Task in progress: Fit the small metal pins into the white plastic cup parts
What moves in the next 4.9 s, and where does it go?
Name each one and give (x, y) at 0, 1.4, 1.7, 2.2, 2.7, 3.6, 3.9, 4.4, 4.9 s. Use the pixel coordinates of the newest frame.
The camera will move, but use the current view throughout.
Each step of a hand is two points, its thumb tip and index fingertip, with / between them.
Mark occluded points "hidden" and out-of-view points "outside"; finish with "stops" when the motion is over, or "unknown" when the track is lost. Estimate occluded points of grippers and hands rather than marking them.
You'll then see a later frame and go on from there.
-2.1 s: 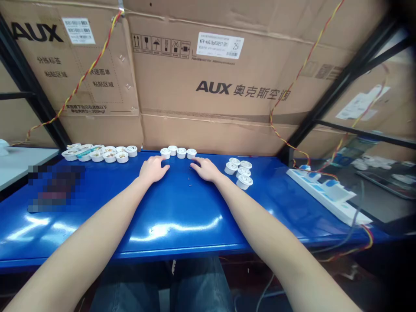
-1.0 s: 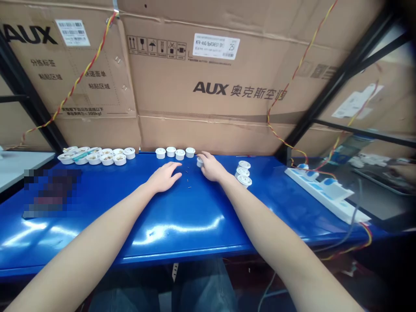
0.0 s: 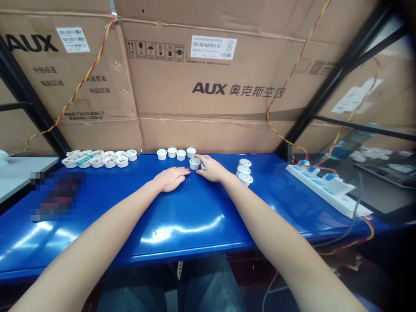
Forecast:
white plastic cup part: (194, 163) (189, 165) (181, 167) (178, 169) (176, 166) (163, 161) (160, 159) stops
white plastic cup part: hidden (199, 167) (192, 166) (190, 169) (194, 165) (195, 164) (193, 158) stops
left hand: (185, 176)/(192, 173) (193, 182)/(197, 179) (178, 171)/(182, 160) (181, 175)/(181, 163) (174, 166)/(180, 164) (169, 166)/(165, 170) (169, 167)/(167, 167) (172, 170)/(171, 171) (173, 171)/(172, 172)
right hand: (197, 172)/(194, 155) (195, 172)/(191, 161) (190, 173)/(186, 161) (189, 176)/(188, 166) (199, 168)/(188, 163) (195, 164)/(197, 169) (200, 163)/(199, 161) (224, 165)/(234, 157) unknown

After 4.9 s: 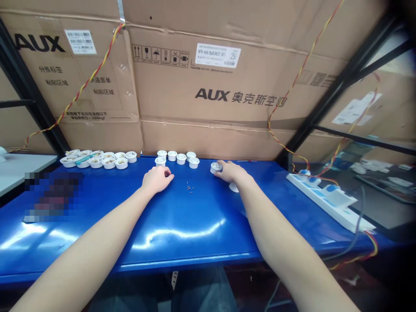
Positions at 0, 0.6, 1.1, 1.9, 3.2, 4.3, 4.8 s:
white plastic cup part: hidden hidden (195, 176) (195, 173) (182, 161) stops
white plastic cup part: hidden (192, 172) (184, 177) (179, 172) (171, 161) stops
white plastic cup part: (234, 187) (234, 187) (234, 187) (234, 187) (234, 187) hidden (203, 173)
left hand: (173, 175)/(171, 176) (175, 179)/(185, 169) (179, 182)/(187, 170) (177, 173)/(184, 169) (177, 178)/(177, 175) (171, 175)/(168, 171) (172, 176)/(169, 172)

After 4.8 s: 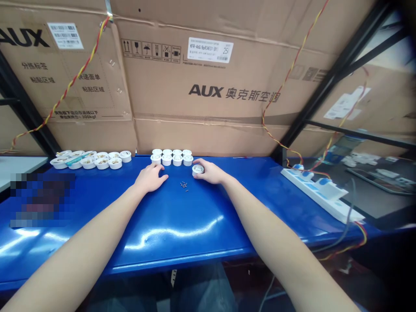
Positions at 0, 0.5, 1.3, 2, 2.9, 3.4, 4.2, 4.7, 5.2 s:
white plastic cup part: (198, 171) (188, 174) (204, 166) (198, 161) (198, 159) (198, 159) (198, 159) (198, 160) (201, 166)
right hand: (195, 177)/(192, 163) (193, 174)/(183, 174) (201, 170)/(202, 160) (199, 164)/(203, 168) (192, 175)/(192, 175) (193, 175)/(192, 175) (193, 173)/(197, 176) (199, 166)/(199, 154) (198, 165)/(203, 163)

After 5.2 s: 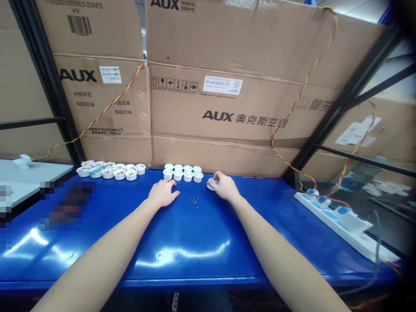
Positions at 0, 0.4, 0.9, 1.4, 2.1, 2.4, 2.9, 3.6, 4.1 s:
white plastic cup part: (212, 184) (190, 185) (182, 181) (184, 184) (188, 188) (190, 188) (193, 188) (213, 186) (217, 184)
small metal pin: hidden hidden hidden (199, 197) (193, 187) (193, 186) hidden hidden hidden
left hand: (179, 191)/(177, 186) (192, 191)/(191, 179) (185, 188)/(181, 179) (186, 190)/(183, 180) (191, 196)/(189, 185) (193, 197)/(190, 186) (195, 195)/(193, 183) (173, 184)/(169, 175) (171, 184)/(167, 182)
right hand: (208, 182)/(214, 181) (189, 189)/(192, 182) (199, 200)/(196, 198) (200, 200)/(199, 201) (193, 188)/(194, 189) (193, 187)/(194, 189) (196, 180)/(196, 181) (208, 189)/(211, 180) (197, 209)/(206, 207)

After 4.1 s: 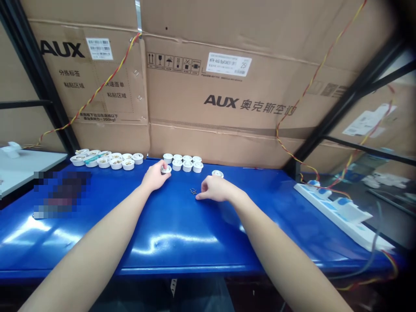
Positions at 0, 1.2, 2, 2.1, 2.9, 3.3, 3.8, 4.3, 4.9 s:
white plastic cup part: (166, 169) (168, 171) (188, 175) (189, 176) (190, 175) (191, 173) (199, 171) (200, 172) (210, 175)
left hand: (170, 174)/(166, 172) (172, 176)/(170, 171) (188, 181)/(193, 170) (188, 180)/(193, 171) (187, 177)/(191, 171) (194, 179)/(189, 169) (194, 183)/(191, 167) (192, 182)/(199, 175) (187, 183)/(190, 169)
right hand: (197, 199)/(205, 197) (199, 199)/(198, 202) (196, 176)/(197, 181) (195, 176)/(197, 182) (193, 173)/(195, 180) (195, 168)/(198, 172) (192, 176)/(196, 165) (194, 178)/(195, 167) (205, 178)/(207, 171)

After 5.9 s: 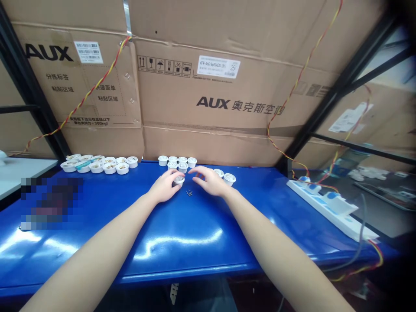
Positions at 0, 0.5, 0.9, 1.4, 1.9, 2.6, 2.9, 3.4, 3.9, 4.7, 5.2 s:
white plastic cup part: (179, 179) (179, 180) (179, 180) (182, 179) (186, 179) (187, 179) (187, 180) (188, 178) (207, 174) (212, 175) (212, 175)
small metal pin: hidden hidden (192, 191) (191, 183) (189, 175) (189, 177) (189, 177) hidden hidden hidden hidden
left hand: (181, 185)/(186, 177) (180, 185)/(186, 177) (180, 186)/(184, 174) (179, 185)/(186, 174) (187, 186)/(190, 170) (189, 189)/(191, 171) (189, 188)/(191, 171) (189, 187)/(189, 169) (174, 176)/(175, 169) (177, 177)/(173, 176) (179, 178)/(175, 175)
right hand: (194, 180)/(187, 176) (194, 191)/(190, 192) (194, 192)/(192, 194) (195, 179)/(195, 183) (192, 176)/(191, 178) (189, 176)/(189, 179) (190, 176)/(189, 177) (186, 183)/(184, 173) (203, 175)/(205, 171) (190, 189)/(187, 191) (189, 188)/(185, 190)

